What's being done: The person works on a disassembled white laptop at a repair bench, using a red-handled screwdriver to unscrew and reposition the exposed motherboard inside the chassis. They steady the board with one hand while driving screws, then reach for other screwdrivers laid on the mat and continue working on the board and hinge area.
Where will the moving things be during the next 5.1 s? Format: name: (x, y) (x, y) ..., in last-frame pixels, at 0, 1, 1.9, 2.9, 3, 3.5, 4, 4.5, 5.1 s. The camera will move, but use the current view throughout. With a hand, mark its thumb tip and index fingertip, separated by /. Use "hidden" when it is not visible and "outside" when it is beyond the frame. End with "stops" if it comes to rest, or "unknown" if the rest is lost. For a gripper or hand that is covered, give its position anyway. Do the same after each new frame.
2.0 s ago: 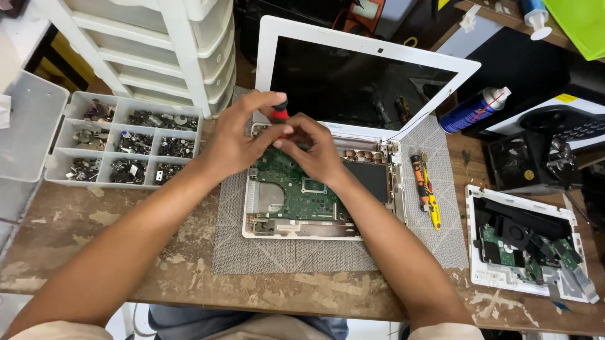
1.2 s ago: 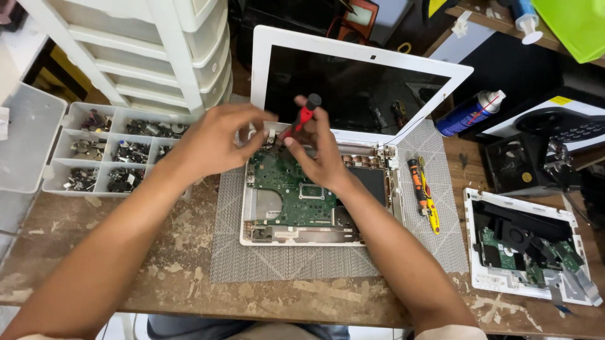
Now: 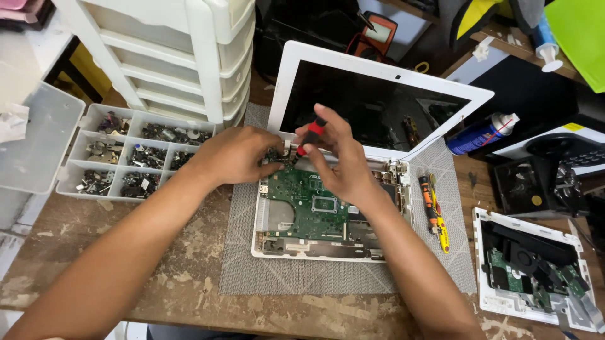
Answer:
red and black screwdriver: (311, 135) (314, 137) (313, 133) (307, 138) (303, 136) (300, 142) (307, 139) (303, 137) (308, 135)
right hand: (308, 147)/(318, 107) (304, 148)/(321, 110) (305, 145)/(317, 104) (299, 147)/(307, 107) (303, 149)/(300, 112) (296, 155)/(291, 123) (298, 149)/(304, 115) (304, 149)/(300, 112) (304, 149)/(311, 107)

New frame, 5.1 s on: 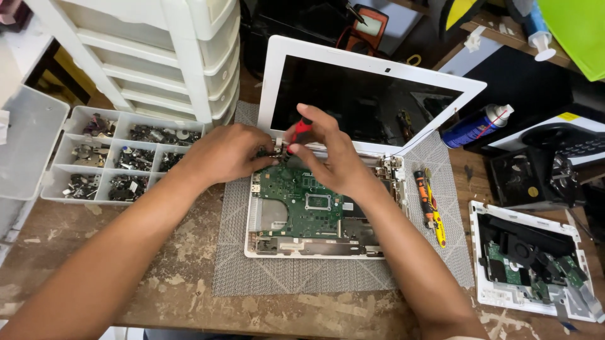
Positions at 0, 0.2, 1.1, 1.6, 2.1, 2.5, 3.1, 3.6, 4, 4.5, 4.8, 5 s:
red and black screwdriver: (299, 132) (301, 129) (330, 113) (326, 116) (365, 118) (471, 167) (488, 178) (501, 181) (499, 182) (440, 189) (374, 175) (349, 161)
left hand: (269, 160)/(271, 154) (269, 160)/(273, 154) (280, 160)/(281, 151) (275, 155)/(279, 150) (277, 158)/(279, 157) (297, 175)/(291, 180) (416, 220)/(412, 223) (439, 221)/(445, 218) (390, 206)/(394, 206) (268, 164)/(273, 159) (258, 172)/(264, 162) (248, 168)/(262, 149)
right hand: (295, 147)/(300, 104) (298, 143)/(306, 101) (323, 125)/(367, 73) (318, 128)/(361, 76) (353, 128)/(409, 78) (457, 166)/(530, 141) (472, 182)/(507, 154) (487, 181)/(528, 154) (486, 179)/(539, 154) (427, 188)/(492, 169) (361, 182)/(415, 153) (336, 171)/(390, 140)

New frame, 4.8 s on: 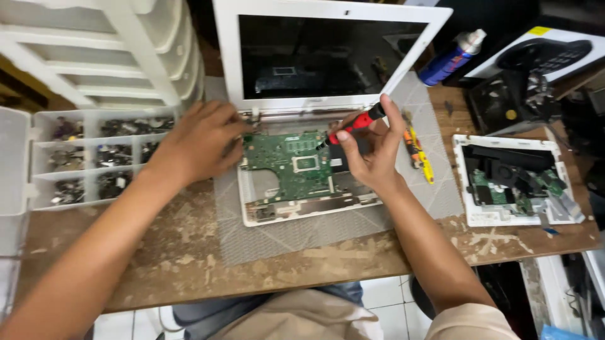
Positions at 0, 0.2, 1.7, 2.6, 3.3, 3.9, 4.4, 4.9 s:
red and black screwdriver: (352, 126) (325, 116) (266, 112) (279, 98) (288, 90) (272, 94) (264, 98) (266, 97)
left hand: (240, 145)/(245, 134) (230, 143)/(240, 121) (241, 173)/(231, 120) stops
right hand: (341, 135)/(387, 96) (315, 129)/(360, 87) (262, 122)/(294, 83) (276, 102)/(310, 68) (287, 95)/(335, 65) (265, 104)/(300, 68) (256, 112)/(285, 74) (268, 108)/(290, 69)

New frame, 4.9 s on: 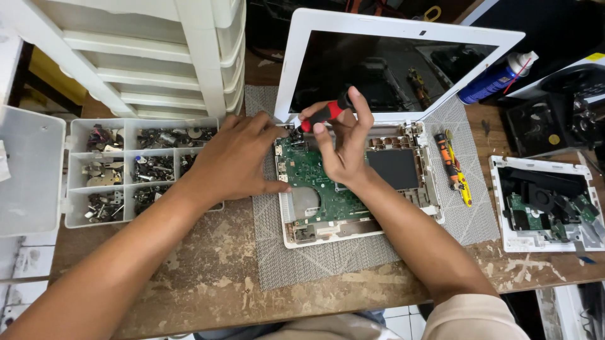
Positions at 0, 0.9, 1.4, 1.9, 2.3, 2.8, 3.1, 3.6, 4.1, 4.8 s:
red and black screwdriver: (322, 114) (341, 106) (346, 106) (332, 118) (330, 119) (331, 118) (330, 119) (322, 129) (315, 133) (313, 134)
left hand: (289, 194)/(281, 134) (288, 195)/(284, 145) (289, 194)/(285, 140) (287, 193)/(285, 148) (287, 193)/(285, 150) (287, 194)/(286, 149) (286, 193)/(285, 148) stops
right hand: (320, 125)/(354, 87) (342, 109)/(392, 75) (346, 110)/(397, 76) (328, 125)/(371, 86) (325, 127)/(362, 87) (325, 126)/(362, 87) (325, 127)/(362, 88) (308, 142)/(355, 98) (301, 143)/(344, 109) (299, 148)/(335, 115)

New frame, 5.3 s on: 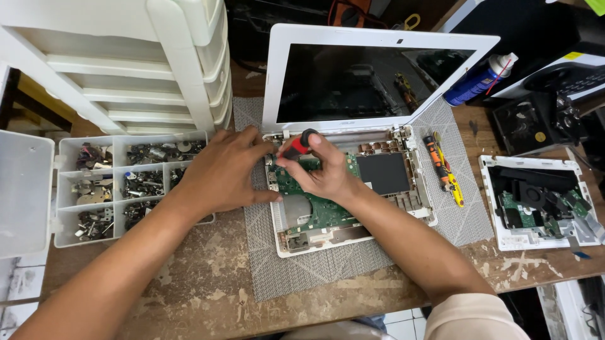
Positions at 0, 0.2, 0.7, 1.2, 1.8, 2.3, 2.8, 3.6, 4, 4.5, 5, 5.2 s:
red and black screwdriver: (296, 148) (294, 150) (299, 139) (292, 146) (292, 143) (294, 142) (290, 142) (287, 143) (288, 143) (290, 143) (293, 142) (280, 139)
left hand: (275, 202)/(271, 153) (276, 201)/(271, 151) (279, 202)/(274, 152) (277, 201)/(272, 154) (278, 202)/(272, 155) (262, 182)/(270, 159) (261, 181)/(268, 162) (264, 179)/(262, 169) (266, 180)/(262, 168) (270, 180)/(267, 165) (272, 185)/(264, 169) (274, 180)/(257, 164)
right hand: (284, 161)/(311, 131) (282, 163)/(304, 136) (282, 154)/(313, 122) (279, 158)/(303, 127) (278, 158)/(300, 126) (276, 157)/(303, 123) (277, 159)/(298, 124) (274, 159)/(292, 125) (274, 159)/(294, 125) (276, 159)/(300, 123) (277, 158)/(302, 122) (264, 155)/(288, 119)

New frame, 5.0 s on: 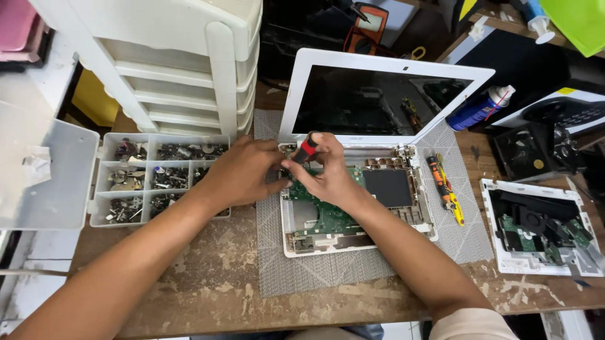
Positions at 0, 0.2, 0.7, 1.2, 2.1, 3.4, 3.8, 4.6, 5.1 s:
left hand: (284, 188)/(277, 173) (285, 184)/(271, 168) (290, 186)/(287, 166) (288, 183)/(285, 168) (287, 192)/(284, 165) (289, 194)/(284, 162) (292, 195)/(278, 168) (290, 193)/(285, 160) (291, 192)/(283, 163)
right hand: (290, 165)/(315, 133) (278, 160)/(302, 130) (278, 163)/(302, 131) (287, 162)/(305, 130) (291, 164)/(308, 129) (285, 167)/(295, 135) (291, 160)/(295, 127) (294, 160)/(305, 128) (290, 164)/(301, 131)

